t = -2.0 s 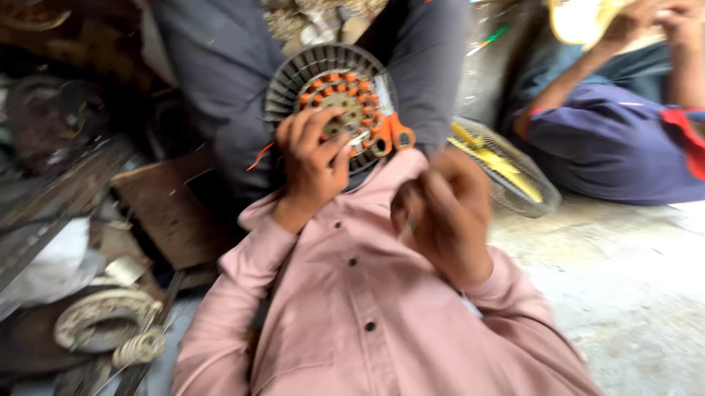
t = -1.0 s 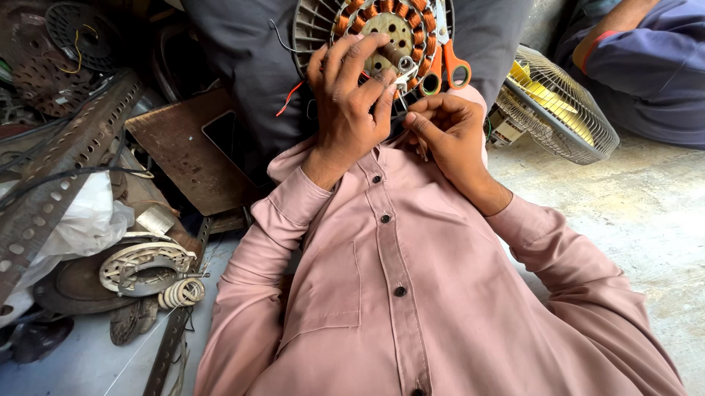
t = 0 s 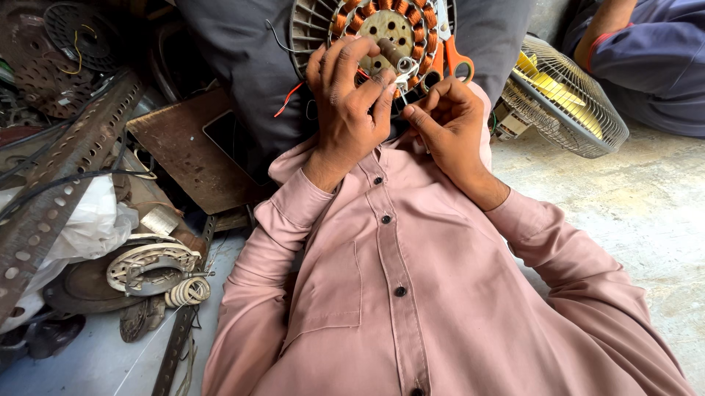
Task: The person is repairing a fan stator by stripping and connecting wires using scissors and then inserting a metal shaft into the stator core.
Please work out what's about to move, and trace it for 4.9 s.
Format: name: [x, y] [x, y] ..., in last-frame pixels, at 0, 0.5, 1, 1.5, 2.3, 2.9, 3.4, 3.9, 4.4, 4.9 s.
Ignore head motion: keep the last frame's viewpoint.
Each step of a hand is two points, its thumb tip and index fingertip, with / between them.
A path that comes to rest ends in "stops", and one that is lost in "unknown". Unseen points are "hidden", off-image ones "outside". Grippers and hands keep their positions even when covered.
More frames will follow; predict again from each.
fan stator with copper coils and metal shaft: [386, 35] [387, 32] [382, 27] [380, 28] [383, 27] [377, 50] [383, 68] [388, 56] [387, 34] [390, 31]
left hand: [392, 85]/[389, 74] [395, 83]/[390, 73] [390, 79]/[386, 70] [385, 70]/[385, 69] [394, 65]/[386, 65] [401, 79]/[386, 70] [394, 83]/[388, 84] [394, 78]/[395, 70] [387, 71]/[380, 80] [398, 79]/[394, 75]
right hand: [409, 108]/[430, 109] [407, 103]/[431, 104] [406, 93]/[427, 93] [410, 106]/[410, 110] [407, 99]/[410, 101] [402, 95]/[406, 93] [407, 95]/[406, 86] [411, 107]/[411, 99] [409, 97]/[410, 105] [411, 96]/[408, 104]

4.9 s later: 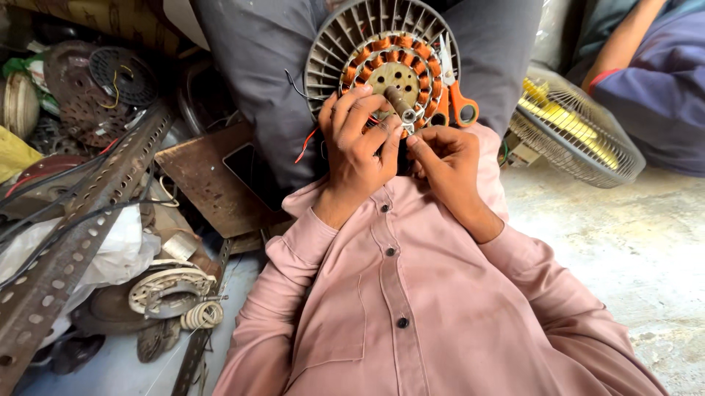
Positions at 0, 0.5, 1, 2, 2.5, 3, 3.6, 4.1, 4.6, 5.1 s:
right hand: [412, 140]/[409, 146] [408, 136]/[408, 147] [411, 139]/[410, 147] [409, 132]/[410, 140] [413, 136]/[413, 144] [426, 123]/[427, 120] [419, 123]/[380, 107] [409, 112]/[391, 101] [403, 121]/[382, 105] [401, 109]/[393, 99]

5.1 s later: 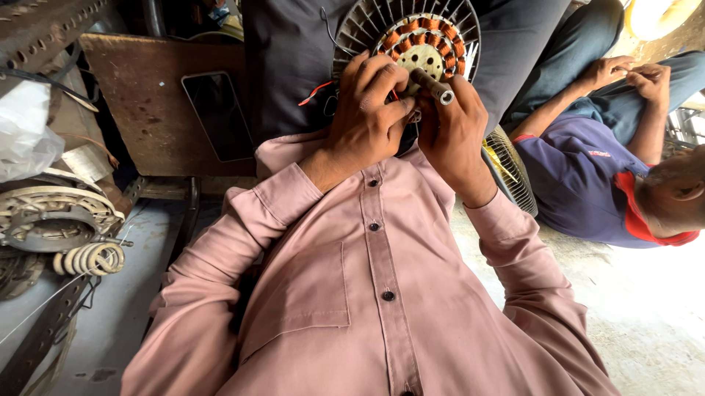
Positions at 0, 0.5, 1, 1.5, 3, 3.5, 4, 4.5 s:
small white wire sleeve: hidden hidden [418, 127] [422, 119] [420, 108] stops
left hand: [405, 113]/[408, 106] [415, 105]/[415, 100] [414, 112]/[417, 110] [411, 112]/[416, 110] [403, 104]/[406, 87] [402, 107]/[405, 96] [403, 107]/[404, 95] [399, 107]/[408, 87]
right hand: [423, 95]/[426, 80] [429, 109]/[430, 99] [412, 145]/[422, 137] [420, 120]/[435, 121] [417, 117]/[434, 113] [417, 114]/[426, 112] [414, 116]/[422, 115] [418, 115]/[429, 111]

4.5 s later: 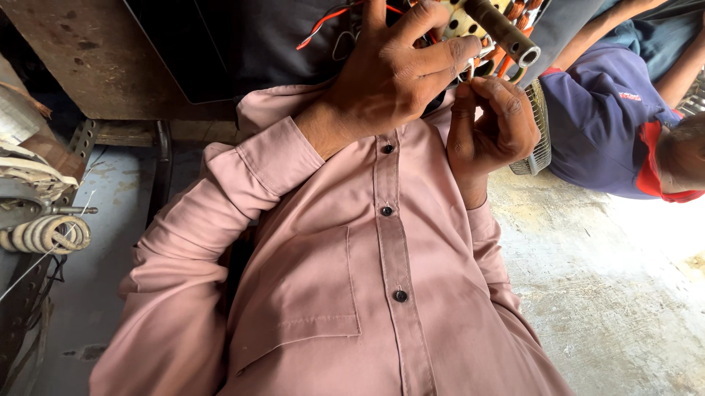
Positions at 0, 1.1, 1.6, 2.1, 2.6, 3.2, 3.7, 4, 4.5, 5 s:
left hand: [446, 72]/[462, 45] [449, 66]/[466, 47] [450, 74]/[469, 46] [457, 68]/[472, 49] [454, 64]/[472, 48] [452, 66]/[468, 44] [460, 65]/[470, 49] [454, 68]/[459, 60] stops
right hand: [465, 82]/[482, 81] [462, 92]/[510, 90] [456, 89]/[519, 98] [465, 84]/[560, 88] [461, 83]/[503, 77] [466, 80]/[485, 77] [471, 64]/[485, 66] [466, 69]/[484, 76] [464, 71]/[478, 78] [479, 69]/[489, 84]

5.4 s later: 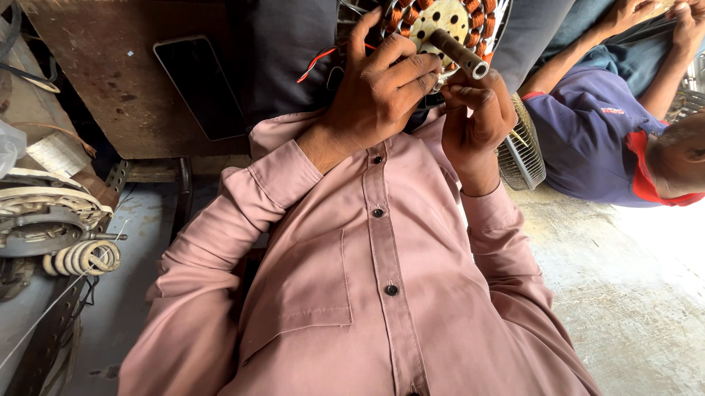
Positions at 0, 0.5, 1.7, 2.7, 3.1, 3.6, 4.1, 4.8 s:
small white wire sleeve: hidden hidden [505, 109] [482, 117] [485, 119] [489, 117] [510, 120] hidden
right hand: [452, 81]/[461, 90] [457, 84]/[464, 91] [449, 92]/[449, 99] [442, 111]/[441, 105] [443, 111]/[441, 100] [444, 111]/[441, 97] [439, 102]/[451, 100] [439, 91]/[449, 91]

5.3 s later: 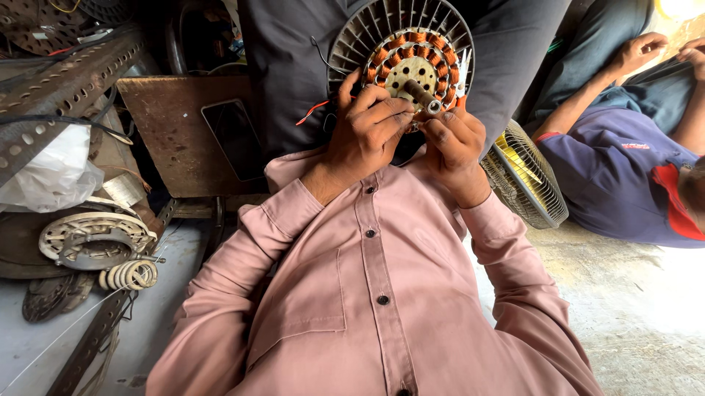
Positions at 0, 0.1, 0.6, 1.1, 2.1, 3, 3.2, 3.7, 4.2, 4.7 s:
orange-handled scissors: [462, 97] [462, 97] [462, 97] [462, 97] [462, 97] [497, 116] [475, 134] [434, 134] [430, 135] [427, 134]
small white wire sleeve: hidden hidden hidden hidden [514, 149] [514, 149] [514, 149] [455, 108] [448, 110] [442, 113]
left hand: [408, 122]/[410, 117] [408, 121]/[410, 116] [408, 124]/[420, 100] [408, 122]/[418, 104] [432, 121]/[438, 87] [426, 143]/[396, 89] [433, 161]/[405, 112] [399, 107]/[398, 107] [398, 110]/[398, 108] [394, 113]/[394, 111]
right hand: [421, 122]/[425, 125] [422, 126]/[425, 128] [420, 121]/[429, 129] [422, 122]/[427, 125] [502, 115]/[511, 99] [509, 131]/[521, 111] [491, 142]/[487, 132] [425, 135]/[428, 127] stops

